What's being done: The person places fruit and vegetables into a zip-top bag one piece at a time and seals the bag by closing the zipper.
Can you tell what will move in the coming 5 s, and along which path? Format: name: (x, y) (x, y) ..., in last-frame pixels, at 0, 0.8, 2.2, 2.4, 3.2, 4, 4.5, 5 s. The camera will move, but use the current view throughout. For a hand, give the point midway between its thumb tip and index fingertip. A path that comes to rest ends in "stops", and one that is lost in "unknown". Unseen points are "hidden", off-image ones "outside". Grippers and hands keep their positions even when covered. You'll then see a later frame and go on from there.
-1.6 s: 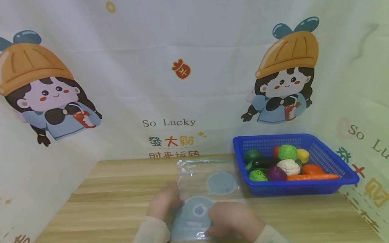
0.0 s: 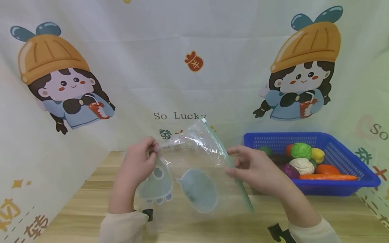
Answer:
clear zip-top bag: (194, 179) (205, 199) (209, 188) (209, 188) (220, 188) (215, 188) stops
left hand: (155, 147) (213, 168) (171, 156) (179, 159) (198, 170) (200, 164) stops
right hand: (218, 159) (204, 175) (242, 160) (239, 161) (239, 157) (264, 133) unknown

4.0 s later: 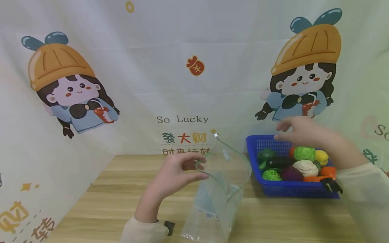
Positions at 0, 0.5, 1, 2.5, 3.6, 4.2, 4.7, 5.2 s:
clear zip-top bag: (218, 190) (217, 190) (217, 190) (212, 195) (222, 177) stops
light green cabbage: (304, 154) (304, 154) (302, 152) (229, 167) (226, 198) stops
dark purple eggplant: (277, 163) (277, 163) (277, 163) (277, 163) (277, 163) (277, 163) (275, 162) (273, 154)
left hand: (203, 166) (202, 164) (202, 164) (203, 168) (190, 153) (191, 145) stops

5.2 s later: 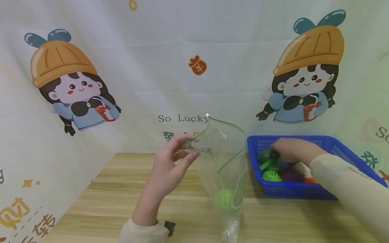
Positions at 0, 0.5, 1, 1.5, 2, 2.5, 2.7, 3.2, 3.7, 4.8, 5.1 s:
clear zip-top bag: (222, 175) (222, 175) (223, 176) (225, 180) (229, 180) (225, 180) (225, 181) (228, 182) (224, 179) stops
light green cabbage: (227, 198) (227, 199) (226, 200) (226, 201) (226, 203) (217, 204) (217, 207) (217, 207) (213, 202) stops
dark purple eggplant: (274, 155) (283, 128) (288, 116) (241, 166) (237, 193) (230, 202) (231, 203) (232, 203) (231, 203) (233, 207) (232, 207)
left hand: (193, 146) (194, 146) (195, 151) (201, 156) (197, 152) (192, 146) (195, 148) (195, 147) (190, 143) stops
right hand: (264, 157) (275, 123) (299, 113) (232, 147) (240, 140) (240, 136) (237, 140) (238, 147) (240, 141) (275, 150) (287, 165)

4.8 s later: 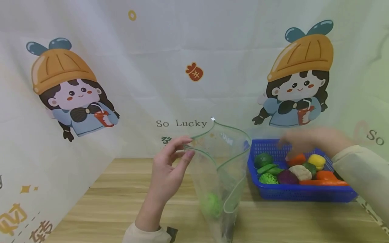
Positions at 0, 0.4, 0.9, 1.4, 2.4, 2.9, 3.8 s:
clear zip-top bag: (219, 181) (219, 181) (218, 180) (218, 178) (224, 162) (214, 163) (216, 166)
light green cabbage: (211, 205) (210, 205) (209, 203) (211, 203) (209, 184) stops
dark purple eggplant: (229, 208) (228, 208) (227, 207) (227, 208) (222, 195) (221, 198) (222, 199)
white cauliflower: (300, 173) (300, 173) (296, 171) (301, 167) (282, 107) (241, 103) (223, 165)
left hand: (188, 146) (187, 146) (188, 146) (188, 140) (201, 122) (190, 130) (192, 134)
right hand: (271, 153) (283, 168) (282, 171) (287, 167) (270, 109) (231, 104) (214, 125)

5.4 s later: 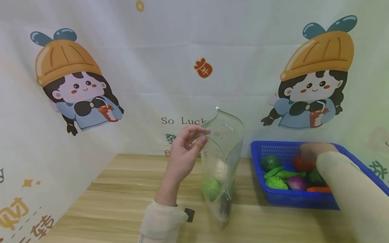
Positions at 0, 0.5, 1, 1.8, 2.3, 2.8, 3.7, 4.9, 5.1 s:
clear zip-top bag: (221, 166) (221, 166) (221, 167) (221, 167) (220, 169) (216, 169) (226, 163) (229, 165) (229, 166)
light green cabbage: (211, 188) (211, 188) (211, 188) (211, 189) (211, 189) (207, 187) (218, 185) (221, 186) (221, 186)
dark purple eggplant: (225, 202) (225, 203) (225, 203) (224, 204) (224, 205) (219, 207) (237, 196) (239, 198) (239, 199)
red tomato: hidden (302, 163) (283, 148) (229, 106) (225, 152) (203, 202) (220, 201) (224, 204) (224, 205)
orange carrot with green top: (320, 190) (320, 190) (320, 190) (320, 190) (320, 190) (320, 190) (320, 190) (320, 190) (335, 191)

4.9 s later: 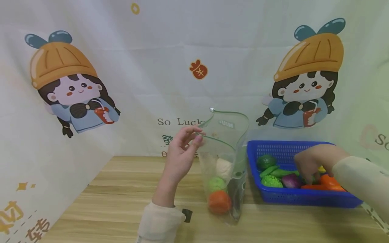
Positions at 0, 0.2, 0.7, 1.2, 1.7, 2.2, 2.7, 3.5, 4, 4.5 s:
white cauliflower: (224, 168) (224, 168) (224, 169) (224, 168) (225, 168) (224, 169) (231, 172) (224, 166) stops
orange carrot with green top: (320, 188) (324, 187) (326, 186) (322, 160) (283, 95) (226, 122) (223, 173) (221, 182) stops
right hand: (296, 178) (296, 182) (298, 181) (292, 156) (256, 97) (217, 107) (222, 144) unknown

